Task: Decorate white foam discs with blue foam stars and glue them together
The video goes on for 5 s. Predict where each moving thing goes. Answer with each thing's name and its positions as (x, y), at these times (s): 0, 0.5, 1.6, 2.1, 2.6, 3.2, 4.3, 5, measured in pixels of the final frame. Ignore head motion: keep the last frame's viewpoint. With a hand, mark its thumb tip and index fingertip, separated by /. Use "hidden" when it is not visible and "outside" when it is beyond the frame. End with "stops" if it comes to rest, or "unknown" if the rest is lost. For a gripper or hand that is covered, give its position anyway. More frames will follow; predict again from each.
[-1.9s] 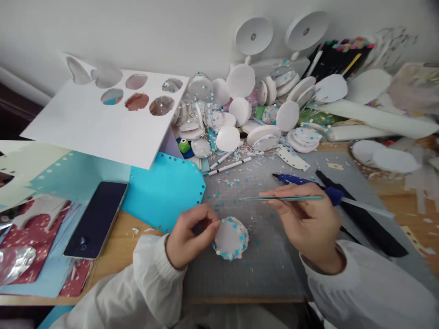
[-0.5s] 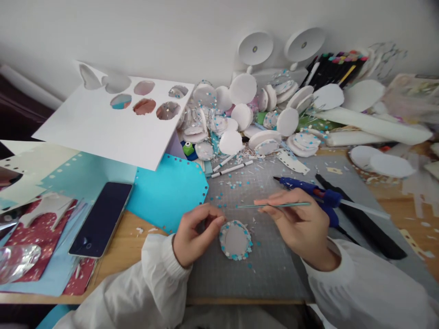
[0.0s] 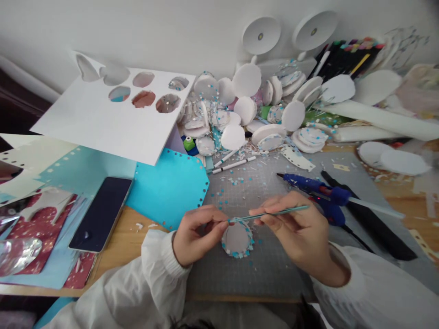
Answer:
teal tweezers: (272, 214) (272, 211) (225, 257) (204, 250) (205, 249) (205, 256) (209, 257) (210, 257)
blue hot glue gun: (324, 192) (324, 192) (324, 192) (324, 192) (335, 186) (288, 192) (284, 198) (305, 187)
left hand: (228, 224)/(232, 231) (228, 228)/(234, 229) (219, 234)/(222, 256) (215, 221)/(210, 241) (222, 224)/(210, 241) (228, 232)/(207, 249) (227, 239)/(204, 249) (227, 238)/(204, 251)
right hand: (263, 215)/(269, 217) (264, 213)/(272, 209) (222, 286)/(221, 281) unknown

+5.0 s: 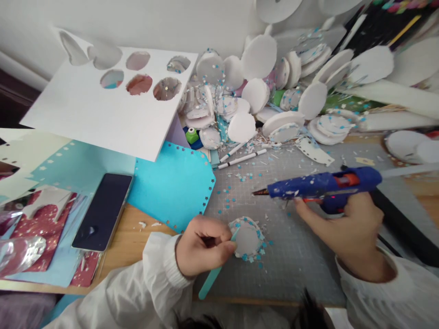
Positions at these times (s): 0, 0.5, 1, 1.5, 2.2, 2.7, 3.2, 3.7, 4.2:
teal tweezers: (219, 265) (221, 274) (239, 292) outside (292, 201) (292, 210) (286, 213) (283, 209) (278, 205)
blue hot glue gun: (329, 187) (361, 193) (367, 192) stops
left hand: (238, 245)/(212, 257) (241, 243)/(221, 263) (246, 250)/(244, 275) (285, 253)/(255, 291) (239, 222)/(230, 238) (242, 236)/(239, 237) stops
right hand: (298, 196)/(323, 199) (345, 201)/(366, 202) (420, 241)/outside outside/(274, 299) (284, 201)/(284, 202) (280, 211)/(278, 213) (275, 218)/(276, 217) (274, 211)/(275, 212) (270, 204)/(271, 206)

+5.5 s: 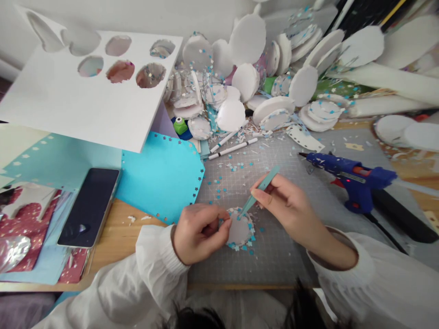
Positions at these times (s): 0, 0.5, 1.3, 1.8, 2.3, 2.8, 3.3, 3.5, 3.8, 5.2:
teal tweezers: (258, 193) (260, 191) (256, 192) (296, 178) (280, 201) (277, 214) (369, 191) (392, 195) (373, 200) (360, 261)
white foam disc decorated with blue stars: (238, 228) (238, 229) (236, 229) (235, 223) (233, 226) (231, 235) (220, 226) (231, 224) (236, 219) (241, 219)
left hand: (230, 221)/(231, 226) (231, 222)/(231, 227) (230, 221)/(229, 226) (230, 211)/(223, 221) (226, 226)/(215, 237) (213, 229)/(204, 245) (206, 220)/(199, 233) (225, 219)/(213, 230) (239, 217)/(231, 221) (273, 253)/(262, 272)
right hand: (251, 189)/(255, 194) (254, 187)/(255, 192) (248, 190)/(252, 195) (298, 173)/(291, 178) (260, 213)/(250, 206) (259, 231)/(254, 228) (351, 179)/(341, 190) (370, 169)/(353, 188) (349, 172)/(328, 192) (395, 324)/(270, 221)

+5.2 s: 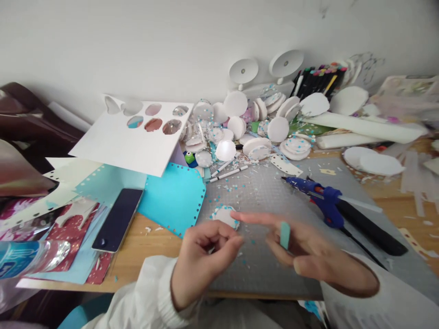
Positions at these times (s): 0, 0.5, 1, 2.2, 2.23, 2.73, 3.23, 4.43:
teal tweezers: (285, 236) (291, 227) (252, 216) (260, 232) (260, 232) (281, 223) (308, 203) (320, 208)
white foam disc decorated with blue stars: (226, 218) (224, 221) (223, 224) (225, 239) (225, 239) (224, 233) (227, 230) (232, 234)
left hand: (242, 237)/(237, 252) (138, 268)/(136, 266) unknown
right hand: (290, 260)/(244, 220) (268, 221)/(268, 225) (233, 222)/(241, 229) (237, 238)/(246, 250) (237, 238)/(246, 250) (259, 216)/(255, 230) (310, 181)/(285, 200) (348, 206)/(307, 202)

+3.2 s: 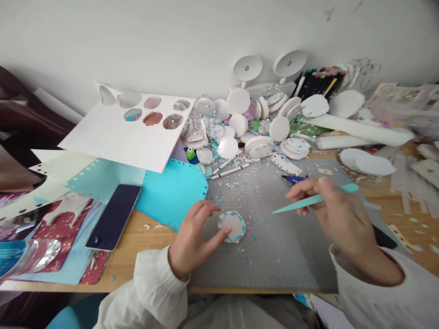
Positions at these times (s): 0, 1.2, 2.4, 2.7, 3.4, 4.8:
teal tweezers: (316, 199) (331, 204) (268, 202) (264, 207) (300, 188) (249, 185)
white foam disc decorated with blue stars: (232, 227) (238, 231) (238, 231) (238, 231) (238, 231) (224, 241)
left hand: (229, 230)/(224, 212) (218, 214)/(218, 215) (235, 209)/(236, 205) (235, 215)/(234, 214) (217, 218)/(206, 224) (233, 260)/(215, 225)
right hand: (318, 177)/(291, 197) (359, 201)/(318, 198) (261, 207)/(257, 202) (258, 214)/(253, 210) (290, 194)/(286, 190) (235, 187)/(243, 189)

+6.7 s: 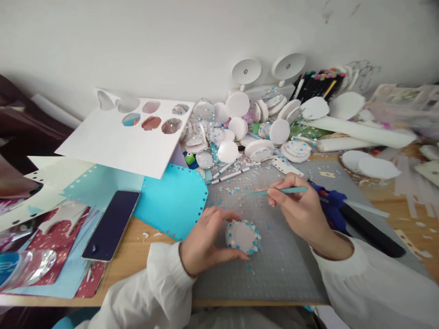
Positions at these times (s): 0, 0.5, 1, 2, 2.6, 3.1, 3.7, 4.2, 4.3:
teal tweezers: (278, 191) (274, 198) (260, 208) (267, 205) (283, 198) (294, 209) (253, 278) (201, 267) (199, 258)
blue hot glue gun: (329, 198) (329, 198) (329, 198) (329, 198) (329, 198) (329, 198) (329, 198) (320, 195) (318, 194)
white foam disc decorated with blue stars: (243, 238) (246, 231) (246, 229) (246, 229) (250, 240) (241, 228) (240, 236) stops
left hand: (250, 263)/(240, 222) (245, 256)/(244, 219) (234, 219)/(235, 219) (233, 217)/(234, 219) (242, 231)/(237, 230) (235, 217)/(232, 214) (247, 253)/(242, 282) (207, 243)/(203, 267) (207, 235)/(202, 258)
right hand: (269, 191)/(280, 193) (272, 195)/(281, 198) (260, 205)/(268, 207) (264, 203)/(274, 206) (278, 197)/(289, 200) (285, 209)/(299, 215) (265, 292)/(246, 288) unknown

